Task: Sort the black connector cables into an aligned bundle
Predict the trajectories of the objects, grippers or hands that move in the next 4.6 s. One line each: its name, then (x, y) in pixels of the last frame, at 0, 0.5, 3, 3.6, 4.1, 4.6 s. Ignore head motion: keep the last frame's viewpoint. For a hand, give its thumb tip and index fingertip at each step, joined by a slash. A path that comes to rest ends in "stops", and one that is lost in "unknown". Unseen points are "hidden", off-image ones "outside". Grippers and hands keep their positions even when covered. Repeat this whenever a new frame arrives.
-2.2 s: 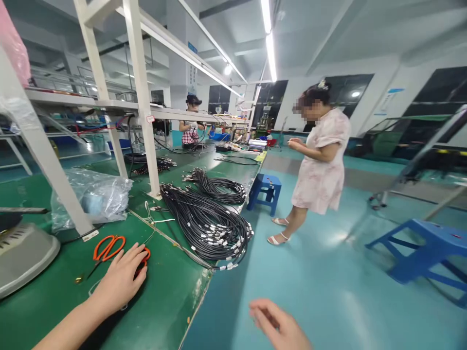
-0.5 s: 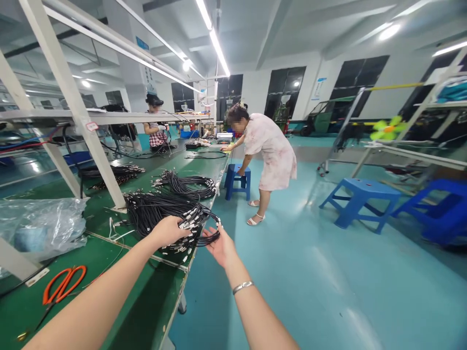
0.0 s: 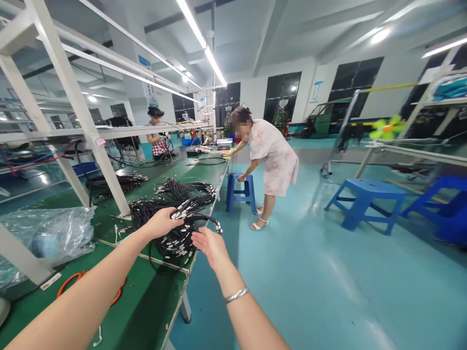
bundle of black connector cables with white labels: (175, 226) (174, 229) outside outside outside outside
right hand: (201, 225)/(196, 228) (201, 225)/(199, 223) (224, 309)/(233, 329) unknown

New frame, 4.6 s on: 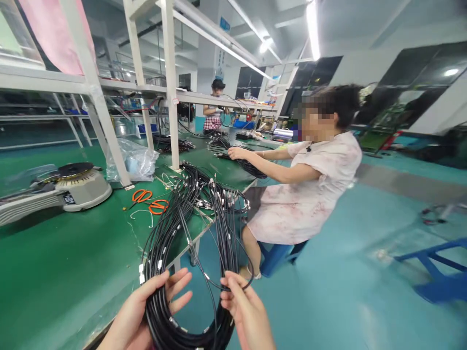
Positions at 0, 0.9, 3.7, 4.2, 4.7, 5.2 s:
bundle of black connector cables with white labels: (171, 282) (165, 278) outside outside outside outside
left hand: (171, 275)/(176, 272) (174, 276)/(182, 271) outside outside outside outside
right hand: (234, 280)/(230, 277) (204, 301)/(204, 302) unknown

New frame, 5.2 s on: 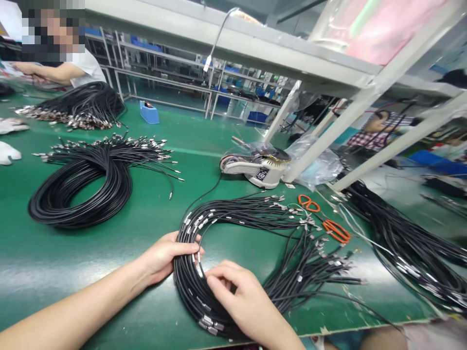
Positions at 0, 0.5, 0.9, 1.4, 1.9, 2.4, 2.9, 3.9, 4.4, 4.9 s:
bundle of black connector cables with white labels: (203, 287) (201, 287) (200, 297) (197, 297) (196, 300) (197, 300) (197, 297) (193, 305) stops
left hand: (200, 247)/(200, 238) (200, 246)/(200, 243) (198, 245)/(196, 241) (192, 248)/(197, 239) (195, 248)/(198, 245) (195, 249)/(194, 241) (193, 248)/(194, 239) stops
right hand: (214, 273)/(207, 285) (206, 282)/(210, 297) (259, 323)/(259, 330) (202, 254)/(202, 263) (192, 255)/(196, 265) (199, 284)/(202, 287) (214, 300)/(212, 306) (216, 310)/(220, 312) (208, 253)/(207, 255) (200, 264)/(201, 273)

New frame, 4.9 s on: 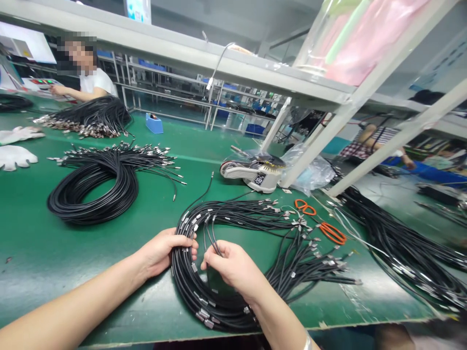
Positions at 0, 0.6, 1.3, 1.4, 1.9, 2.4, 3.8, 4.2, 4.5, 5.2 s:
left hand: (195, 243)/(197, 237) (201, 239)/(199, 237) (198, 236)/(200, 224) (197, 235)/(198, 225) (196, 227)/(197, 225) (196, 235)/(195, 230) (194, 231)/(196, 227) (196, 230)/(195, 228) (199, 236)/(196, 231) (188, 233)/(198, 224)
right hand: (203, 254)/(204, 263) (200, 224)/(198, 237) (189, 246)/(194, 261) (187, 256)/(194, 269) (213, 308)/(201, 297) (206, 240)/(204, 241) (210, 238)/(210, 242) (196, 243)/(199, 251) (196, 239)/(195, 248) (211, 233)/(214, 239)

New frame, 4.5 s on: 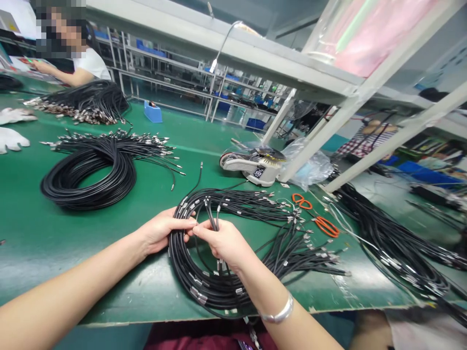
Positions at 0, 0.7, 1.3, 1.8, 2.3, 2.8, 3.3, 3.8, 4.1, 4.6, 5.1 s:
left hand: (197, 223)/(194, 219) (186, 220)/(196, 212) (186, 222)/(197, 213) (190, 223)/(195, 214) (185, 213)/(194, 213) (186, 219)/(194, 213) (187, 226)/(190, 220) (192, 228)/(190, 223) (195, 230)/(196, 219) (195, 216)/(193, 214) (195, 225)/(197, 217)
right hand: (194, 226)/(193, 235) (209, 220)/(212, 227) (187, 245)/(191, 240) (185, 237)/(189, 242) (192, 230)/(195, 238) (203, 219)/(204, 231) (215, 218)/(216, 226) (207, 229)/(207, 234) (194, 232)/(195, 234) (190, 243)/(191, 245) (190, 224)/(193, 234)

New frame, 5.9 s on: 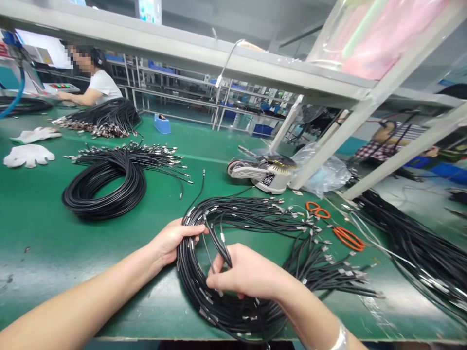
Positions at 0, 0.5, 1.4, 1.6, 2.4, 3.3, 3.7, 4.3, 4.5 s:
left hand: (207, 229)/(203, 227) (202, 230)/(204, 225) (208, 237)/(205, 229) (206, 235)/(206, 225) (206, 233)/(203, 230) (200, 239)/(202, 230) (207, 233)/(208, 225) (206, 229)/(206, 227) (201, 227)/(203, 225)
right hand: (207, 278)/(214, 283) (226, 234)/(225, 235) (206, 274)/(208, 270) (204, 244)/(207, 237) (209, 260)/(201, 257) (198, 245)/(204, 254) (204, 250)/(208, 253) (201, 243)/(205, 250) (213, 242)/(209, 236)

